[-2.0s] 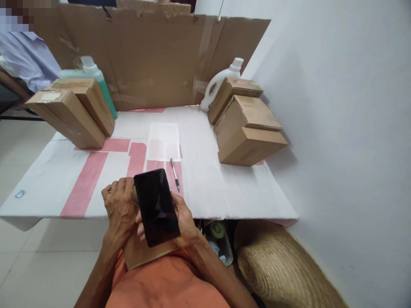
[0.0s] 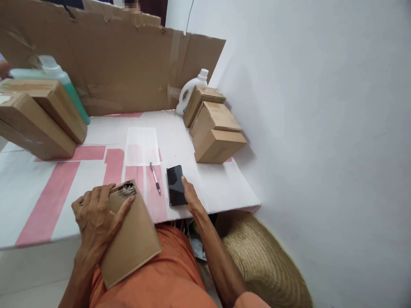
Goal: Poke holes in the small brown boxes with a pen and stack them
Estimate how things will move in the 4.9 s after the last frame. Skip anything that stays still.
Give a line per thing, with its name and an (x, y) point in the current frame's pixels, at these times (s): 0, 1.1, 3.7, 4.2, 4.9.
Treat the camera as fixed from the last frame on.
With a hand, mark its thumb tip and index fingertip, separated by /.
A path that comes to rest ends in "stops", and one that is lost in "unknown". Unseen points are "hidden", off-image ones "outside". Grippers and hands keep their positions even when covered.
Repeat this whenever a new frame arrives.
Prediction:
brown box with a torn, blackened corner: (130, 234) (117, 230) hidden (4, 154) (4, 154)
flat brown box with a black-ringed hole: (220, 146) (220, 146) (217, 144) (158, 144) (123, 169)
left hand: (130, 194)/(115, 186) (83, 229)/(101, 219) (201, 143)/(191, 138) (134, 165)/(131, 153) (109, 192)/(109, 182)
right hand: (180, 173)/(173, 182) (146, 286)/(135, 199) (234, 159)/(225, 153) (173, 163)/(172, 152) (145, 183)/(145, 172)

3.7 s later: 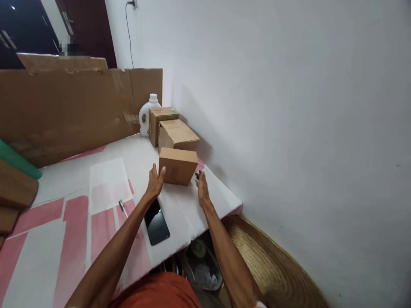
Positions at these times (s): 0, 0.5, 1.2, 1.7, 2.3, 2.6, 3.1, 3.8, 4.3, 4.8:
flat brown box with a black-ringed hole: (178, 166) (97, 199) (76, 232) (84, 231) (70, 244) (69, 243) (59, 250) (74, 306) outside outside
left hand: (164, 168)/(157, 163) (82, 228)/(84, 209) (62, 269)/(68, 251) (80, 284)/(67, 258) (101, 278)/(80, 254) (90, 276)/(80, 249) (62, 276)/(33, 257) outside/(43, 288) outside/(64, 283) (82, 280)/(76, 259)
right hand: (200, 174)/(193, 168) (136, 204)/(136, 188) (115, 233)/(113, 219) (122, 223)/(122, 220) (138, 205)/(127, 212) (138, 202)/(126, 210) (107, 218)/(104, 206) (89, 252)/(116, 211) (98, 262)/(108, 242) (97, 262)/(108, 242)

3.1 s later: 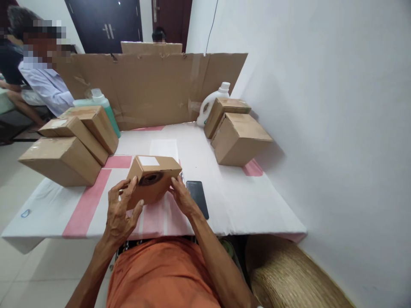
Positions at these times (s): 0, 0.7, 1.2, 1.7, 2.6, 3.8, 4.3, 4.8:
pen with black grip: (180, 181) (180, 181) (180, 181) (180, 181) (184, 187) (178, 201) (186, 192) (180, 184)
flat brown box with a black-ringed hole: (153, 179) (154, 218) (162, 231) (161, 233) (160, 232) (163, 232) stops
left hand: (140, 199)/(134, 178) (141, 224)/(126, 201) (146, 227)/(135, 206) (147, 209)/(143, 195) (144, 208)/(137, 199) (160, 217)/(146, 194) (158, 217)/(145, 194) (156, 215)/(141, 195)
right hand: (171, 176)/(166, 168) (155, 194)/(172, 176) (155, 204)/(163, 195) (155, 204)/(163, 196) (183, 205)/(183, 207) (156, 205)/(155, 203) (169, 198)/(170, 204) (182, 195)/(183, 196)

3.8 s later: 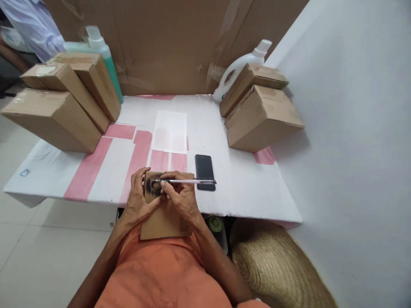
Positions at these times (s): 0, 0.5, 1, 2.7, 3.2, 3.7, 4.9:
black smartphone: (205, 172) (205, 172) (205, 172) (156, 197) (157, 197) (160, 196) (196, 176)
pen with black grip: (186, 181) (196, 172) (186, 162) (185, 165) stops
flat brown box with a black-ringed hole: (164, 207) (165, 205) (164, 204) (170, 199) (170, 198) (171, 198) (162, 202)
left hand: (162, 193)/(149, 168) (160, 193)/(148, 168) (159, 191)/(143, 168) (149, 185)/(142, 170) (152, 188)/(142, 170) (153, 190)/(140, 170) (154, 187)/(138, 168)
right hand: (160, 182)/(160, 179) (174, 176)/(175, 182) (186, 173)/(187, 174) (163, 183)/(151, 191) (165, 184)/(154, 195) (166, 182)/(151, 192) (208, 167)/(188, 172)

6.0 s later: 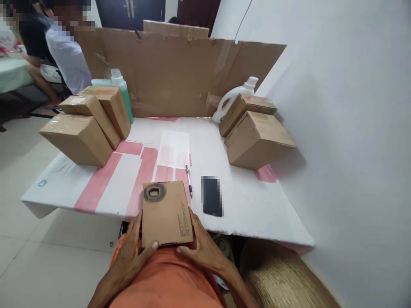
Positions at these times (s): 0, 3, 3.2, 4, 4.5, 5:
flat brown box with a black-ringed hole: (167, 213) (86, 159) stops
thick brown box with a corner hole: (258, 139) (144, 158) (147, 157) (176, 158) (173, 164) (181, 167)
left hand: (152, 240)/(143, 210) (133, 173)/(133, 164) unknown
right hand: (179, 251)/(183, 207) (159, 183)/(168, 166) (163, 184)/(168, 170) (185, 186)/(187, 172) (201, 175)/(191, 174) (223, 169)/(201, 169)

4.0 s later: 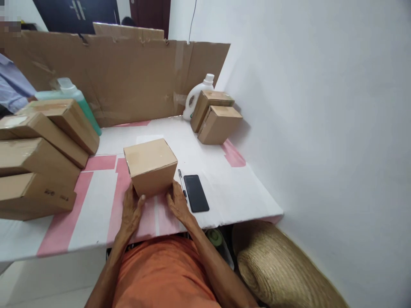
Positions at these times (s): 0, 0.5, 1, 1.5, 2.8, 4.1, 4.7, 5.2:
pen with black grip: (182, 183) (182, 183) (182, 183) (182, 183) (182, 183) (176, 179) (231, 202) (225, 240)
thick brown box with a corner hole: (151, 167) (145, 177) (151, 180) (147, 191) (164, 277) (167, 270) (166, 265) (173, 268)
right hand: (167, 193)/(167, 178) (179, 179)/(170, 180) (197, 169)/(177, 173) (173, 191)/(165, 168) (144, 243)/(146, 227) (185, 190)/(184, 190) (193, 201)/(190, 198) (177, 230)/(171, 227)

